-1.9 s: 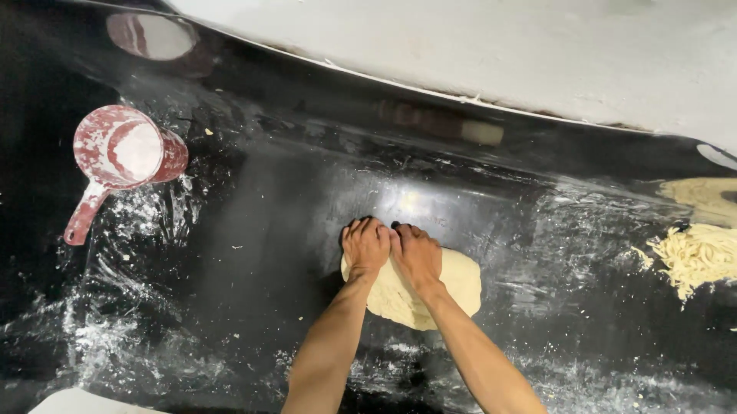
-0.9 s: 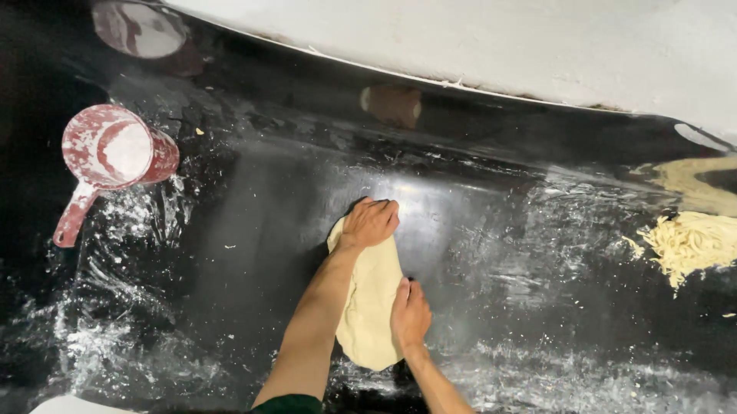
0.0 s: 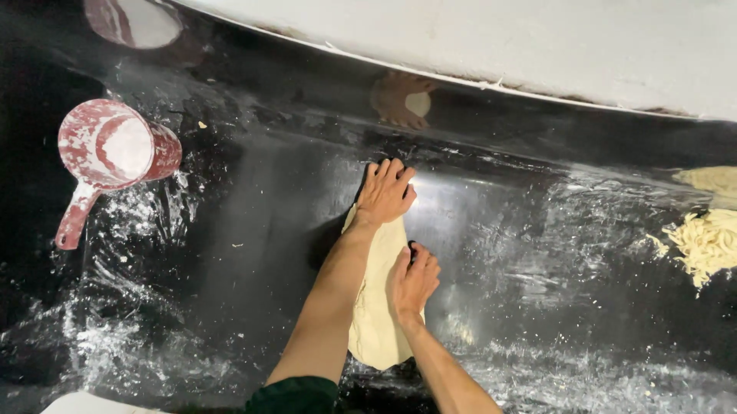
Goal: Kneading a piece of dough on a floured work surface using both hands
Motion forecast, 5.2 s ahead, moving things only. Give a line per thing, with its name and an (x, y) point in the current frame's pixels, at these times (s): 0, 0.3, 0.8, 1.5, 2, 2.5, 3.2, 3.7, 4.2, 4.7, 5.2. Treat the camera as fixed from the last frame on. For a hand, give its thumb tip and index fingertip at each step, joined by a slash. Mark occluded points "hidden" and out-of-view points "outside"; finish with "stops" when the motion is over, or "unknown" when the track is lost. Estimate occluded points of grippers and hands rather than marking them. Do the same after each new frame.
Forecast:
left hand: (412, 188)/(411, 179) (414, 185)/(412, 177) (370, 224)/(355, 208) (356, 234)/(344, 225) (355, 222)/(349, 229) (350, 223)/(342, 220) (372, 188)/(371, 206) (375, 178)/(370, 183) (379, 178)/(376, 177) (363, 211)/(344, 197) (354, 201)/(342, 180)
right hand: (408, 251)/(414, 249) (411, 243)/(413, 242) (416, 238)/(418, 240) (414, 236)/(413, 239) (391, 212)/(400, 209) (391, 203)/(396, 210) (405, 205)/(402, 210) (394, 247)/(411, 227) (396, 196)/(403, 193) (398, 190)/(400, 193) (352, 199)/(354, 201)

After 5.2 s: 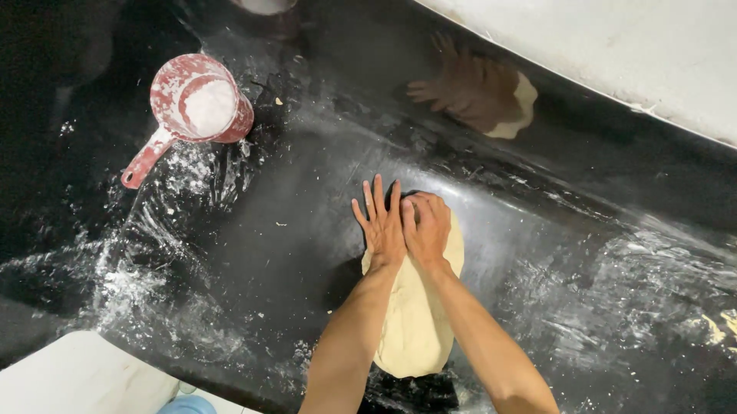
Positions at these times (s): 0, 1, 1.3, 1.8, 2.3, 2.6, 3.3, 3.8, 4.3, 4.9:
left hand: (403, 205)/(396, 182) (411, 232)/(403, 209) (416, 228)/(406, 205) (402, 250)/(384, 222) (380, 288)/(358, 277) (381, 291)/(360, 277) (384, 291)/(363, 275) (348, 323)/(327, 325) (362, 324)/(332, 327) (365, 331)/(339, 328)
right hand: (406, 202)/(406, 204) (404, 178)/(410, 191) (437, 254)/(452, 239) (431, 262)/(448, 246) (440, 255)/(451, 243) (439, 305)/(461, 294) (432, 315)/(452, 298) (448, 312)/(458, 301) (442, 309)/(454, 298) (446, 280)/(458, 275)

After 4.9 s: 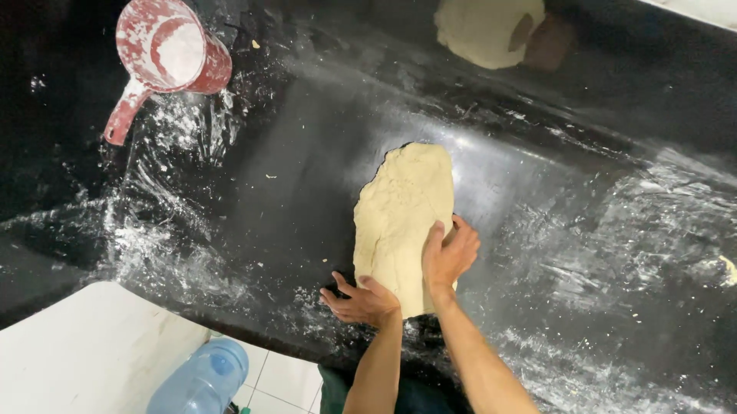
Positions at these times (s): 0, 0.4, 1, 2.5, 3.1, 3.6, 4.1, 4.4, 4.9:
left hand: (359, 277)/(334, 275) (361, 271)/(344, 258) (383, 202)/(364, 183) (384, 162)/(374, 154) (392, 152)/(382, 126) (393, 163)/(395, 148) (393, 155)/(398, 141) (408, 143)/(403, 148) (407, 134)/(400, 149)
right hand: (439, 225)/(451, 220) (441, 222)/(454, 213) (453, 222)/(452, 220) (413, 181)/(421, 169) (389, 169)/(397, 153) (399, 156)/(407, 147) (436, 154)/(431, 141) (447, 163)/(449, 150) (431, 144)/(438, 147)

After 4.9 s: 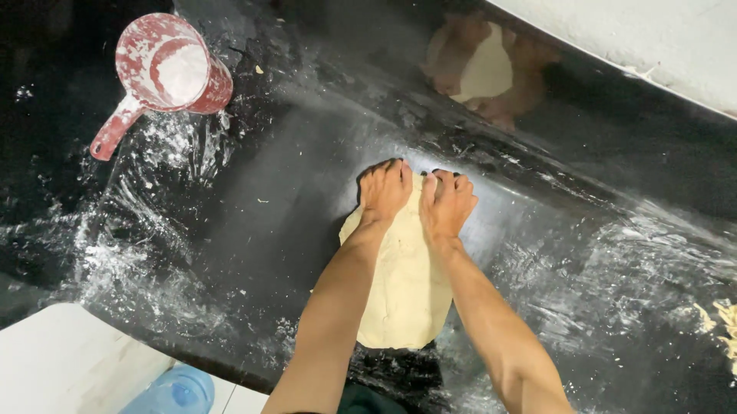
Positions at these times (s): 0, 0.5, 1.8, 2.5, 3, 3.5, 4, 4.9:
left hand: (406, 165)/(398, 179) (407, 156)/(404, 147) (440, 230)/(433, 203) (433, 227)/(441, 202) (421, 230)/(424, 208) (390, 230)/(379, 209) (390, 229)/(387, 211) (360, 280)/(344, 261)
right hand: (429, 176)/(435, 179) (424, 169)/(427, 168) (441, 161)/(435, 155) (444, 250)/(447, 245) (441, 242)/(449, 243) (443, 238)/(447, 242) (416, 260)/(422, 253) (396, 248)/(404, 240)

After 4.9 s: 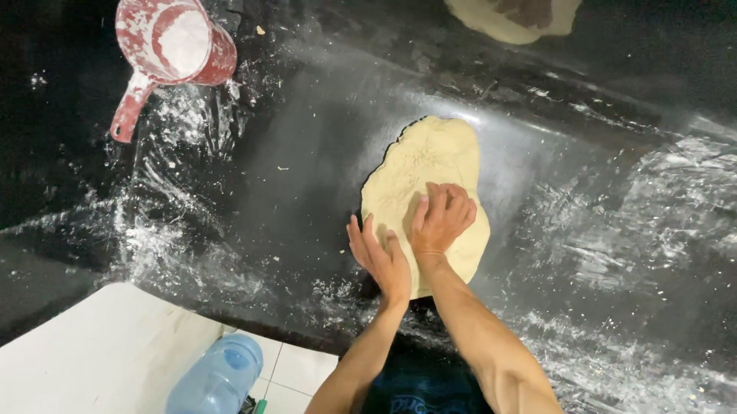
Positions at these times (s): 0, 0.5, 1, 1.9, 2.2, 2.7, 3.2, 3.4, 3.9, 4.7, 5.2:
pale yellow dough: (426, 208) (429, 213) (435, 210) (426, 213) (425, 215) (422, 217) (417, 223) (416, 229) (418, 234) (423, 224) (419, 237)
left hand: (390, 233)/(371, 216) (382, 233)/(360, 228) (385, 235)/(366, 227) (399, 280)/(370, 281) (417, 275)/(400, 279) (431, 267)/(423, 276) (419, 292)/(409, 289) (416, 312)/(416, 317) (414, 325)/(416, 332) (409, 276)/(396, 271) (403, 304)/(403, 301)
right hand: (423, 197)/(431, 189) (421, 199)/(428, 193) (429, 232)/(430, 225) (425, 240)/(424, 231) (424, 239)/(426, 231) (412, 207)/(418, 192) (407, 193)/(419, 174) (407, 193)/(419, 180) (404, 196)/(413, 179) (403, 201)/(412, 183) (383, 203)/(391, 187)

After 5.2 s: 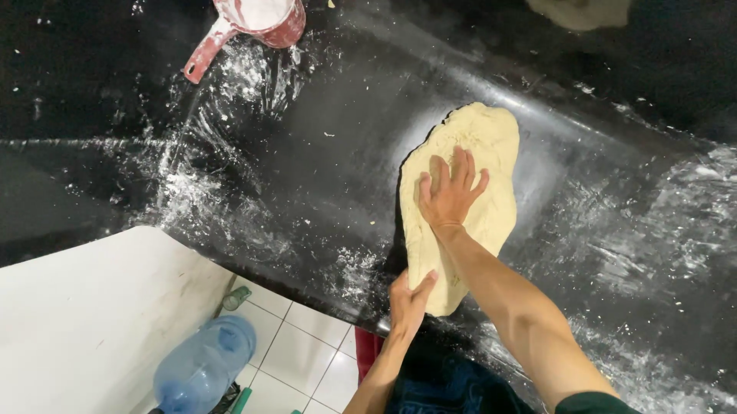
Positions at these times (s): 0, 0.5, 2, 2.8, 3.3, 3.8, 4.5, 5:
left hand: (436, 269)/(434, 269) (420, 280)/(413, 283) (436, 260)/(423, 259) (439, 257)/(426, 249) (458, 229)/(430, 215) (448, 250)/(406, 237) (450, 245)/(401, 232) (451, 269)/(417, 252)
right hand: (425, 173)/(436, 159) (426, 171)/(434, 160) (460, 152)/(481, 135) (473, 142)/(491, 123) (482, 124)/(506, 107) (495, 117)/(506, 106) (465, 134)/(472, 119) (465, 127)/(469, 115)

